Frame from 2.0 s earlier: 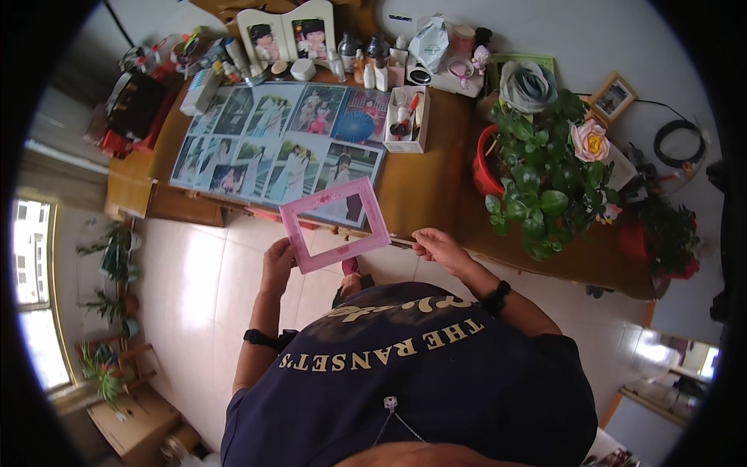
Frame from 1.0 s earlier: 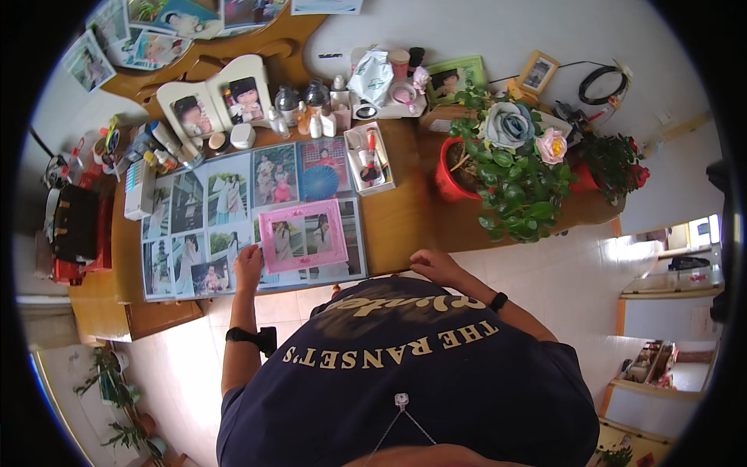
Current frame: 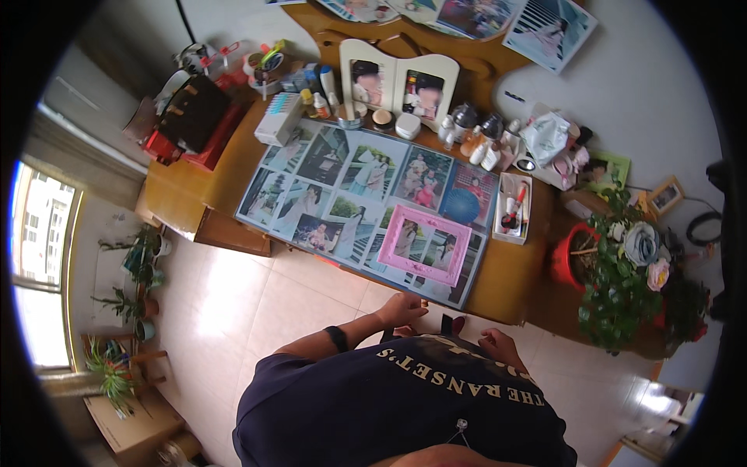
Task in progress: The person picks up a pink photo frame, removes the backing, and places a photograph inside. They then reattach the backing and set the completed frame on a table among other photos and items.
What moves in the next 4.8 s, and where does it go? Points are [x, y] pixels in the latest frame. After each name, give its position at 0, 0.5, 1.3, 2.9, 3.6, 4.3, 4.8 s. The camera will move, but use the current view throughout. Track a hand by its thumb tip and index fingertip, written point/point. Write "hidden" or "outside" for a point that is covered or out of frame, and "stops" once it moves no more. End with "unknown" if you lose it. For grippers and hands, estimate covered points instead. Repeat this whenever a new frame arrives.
left hand: [423, 312]/[416, 311] [433, 321]/[417, 316] [473, 394]/[468, 382] outside outside outside outside
right hand: [479, 342]/[484, 334] [476, 364]/[481, 358] [481, 433]/[484, 430] outside outside outside outside

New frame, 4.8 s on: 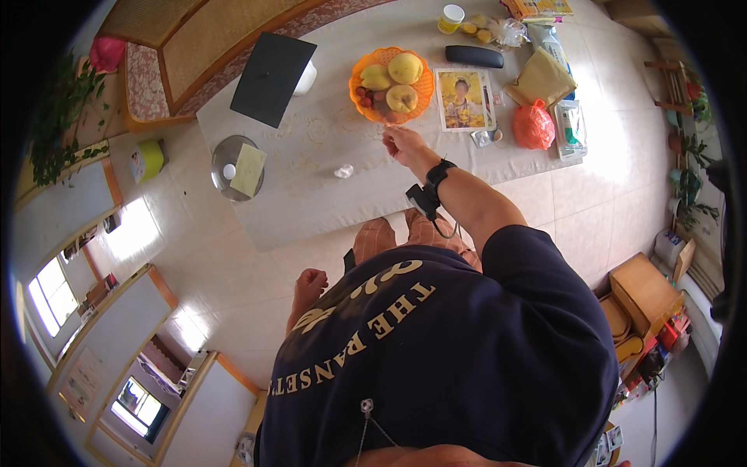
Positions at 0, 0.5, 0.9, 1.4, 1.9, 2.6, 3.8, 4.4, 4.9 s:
black frame backing board: [273, 79] [273, 79] [273, 79] [273, 79] [273, 79] [273, 79] [446, 216] [547, 315] [581, 331]
clear plastic sheet: hidden hidden hidden [407, 110] [409, 118] [379, 193] [465, 271] [530, 356] [546, 368]
left hand: [322, 272]/[322, 275] [296, 258]/[296, 261] [294, 262]/[293, 266] [297, 263]/[297, 266] [307, 257]/[306, 260] [289, 185]/[290, 189] [403, 229]/[405, 224] [521, 298]/[525, 295] [572, 313]/[573, 312]
right hand: [384, 126]/[386, 130] [374, 118]/[373, 125] [380, 111]/[378, 121] [423, 92]/[435, 90] [429, 94]/[428, 95] [411, 192]/[406, 192] [481, 287]/[477, 283] [515, 366]/[516, 360] [535, 379]/[536, 375]

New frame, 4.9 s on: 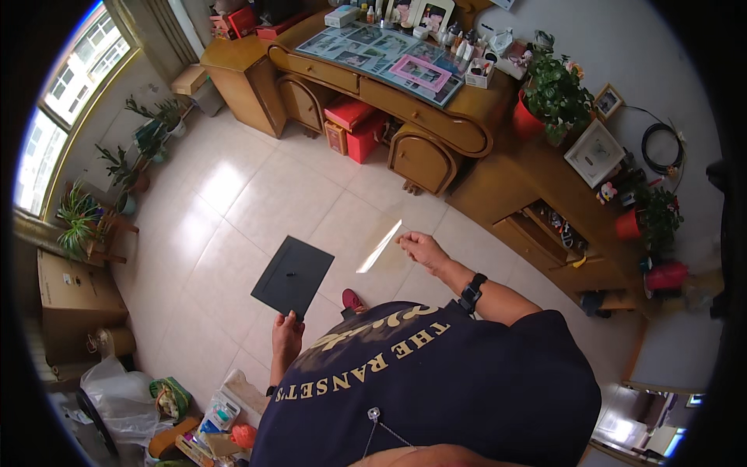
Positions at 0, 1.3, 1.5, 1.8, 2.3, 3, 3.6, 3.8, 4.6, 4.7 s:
black frame backing board: [293, 277] [353, 61] [361, 52] stops
clear plastic sheet: [376, 243] [415, 89] [416, 79] [417, 76] [412, 70] [418, 80] [417, 83] [417, 81] [392, 66] [386, 65]
left hand: [292, 312]/[290, 312] [335, 74]/[336, 73] [343, 62]/[344, 61] [342, 62]/[341, 64] [387, 65]/[390, 73] [394, 74]/[395, 77] [396, 77]/[394, 81] [397, 75]/[396, 80] [369, 62]/[373, 62] [363, 62]/[366, 61]
right hand: [401, 242]/[396, 243] [432, 94]/[428, 95] [431, 85]/[427, 86] [430, 83]/[426, 85] [425, 74]/[424, 74] [437, 90]/[434, 92] [432, 91]/[431, 95] [434, 90]/[433, 93] [416, 74]/[415, 75] [411, 73]/[410, 74]

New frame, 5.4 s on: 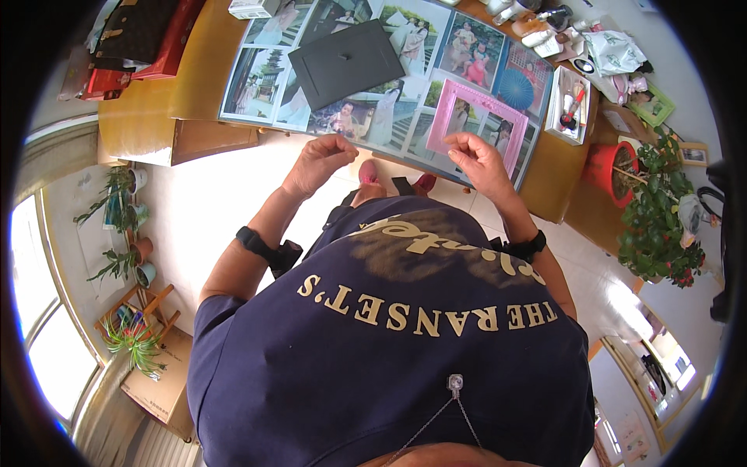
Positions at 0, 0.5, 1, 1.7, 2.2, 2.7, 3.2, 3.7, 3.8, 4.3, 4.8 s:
clear plastic sheet: [402, 142] [382, 166] hidden hidden [501, 215] [489, 147] [438, 151] [371, 168] [353, 177] [380, 189] [410, 202]
left hand: [353, 155]/[354, 156] [335, 134]/[353, 130] [436, 194]/[445, 221] [453, 195]/[444, 222] [432, 181]/[438, 200] [396, 127]/[417, 135] [376, 132]/[374, 105] [307, 160]/[323, 153] [304, 178]/[318, 174] [364, 201]/[393, 198] [378, 168]/[400, 179]
right hand: [451, 153]/[447, 145] [444, 175]/[440, 169] [433, 209]/[434, 205] [475, 222]/[471, 218] [563, 221]/[561, 221] [530, 171]/[524, 159] [500, 164]/[490, 146] [425, 169]/[413, 152] [410, 175]/[401, 165] [390, 209]/[383, 207] [471, 200]/[463, 196]

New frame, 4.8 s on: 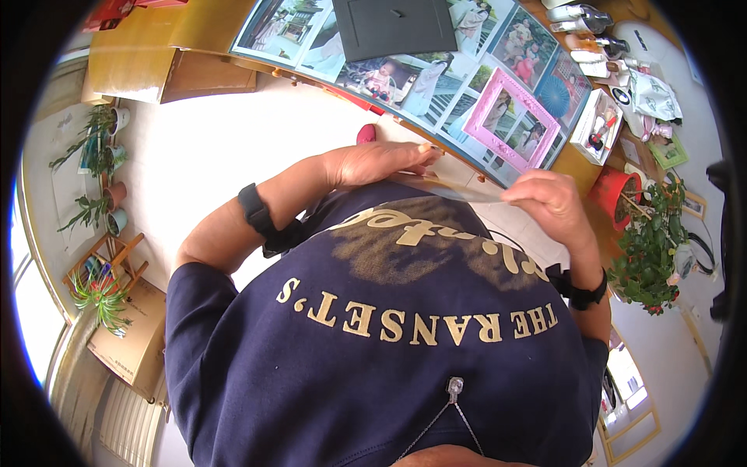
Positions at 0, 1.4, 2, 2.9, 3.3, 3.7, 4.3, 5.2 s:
clear plastic sheet: [453, 188] [476, 119] [450, 124] [451, 127] [445, 125] [479, 129] [520, 148] [512, 124]
left hand: [433, 144]/[439, 158] [351, 173]/[350, 182] [321, 286]/[342, 274] [321, 299]/[367, 265] [344, 284]/[375, 248] [367, 128]/[368, 119] [459, 88]/[469, 94] [464, 103]/[465, 98]
right hand: [514, 200]/[510, 195] [528, 130]/[519, 122] [501, 113]/[492, 107] [497, 123]/[489, 116] [492, 122]/[484, 115] [527, 145]/[519, 137] [547, 181]/[546, 171] [532, 152]/[529, 146]

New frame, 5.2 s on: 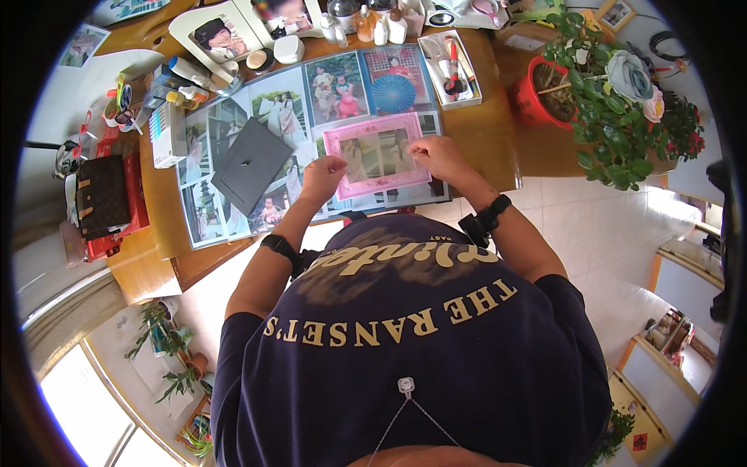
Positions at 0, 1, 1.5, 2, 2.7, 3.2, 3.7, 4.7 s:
left hand: [342, 170]/[342, 165] [340, 178]/[336, 173] [322, 198]/[320, 195] [326, 215]/[324, 210] [322, 224]/[320, 223] [275, 200]/[275, 200] [146, 70]/[144, 67] outside
right hand: [418, 155]/[414, 152] [411, 162]/[410, 155] [411, 173]/[413, 167] [404, 185]/[405, 179] [389, 195]/[390, 190] [389, 193]/[389, 188] [408, 190]/[411, 182] [450, 219]/[453, 213]

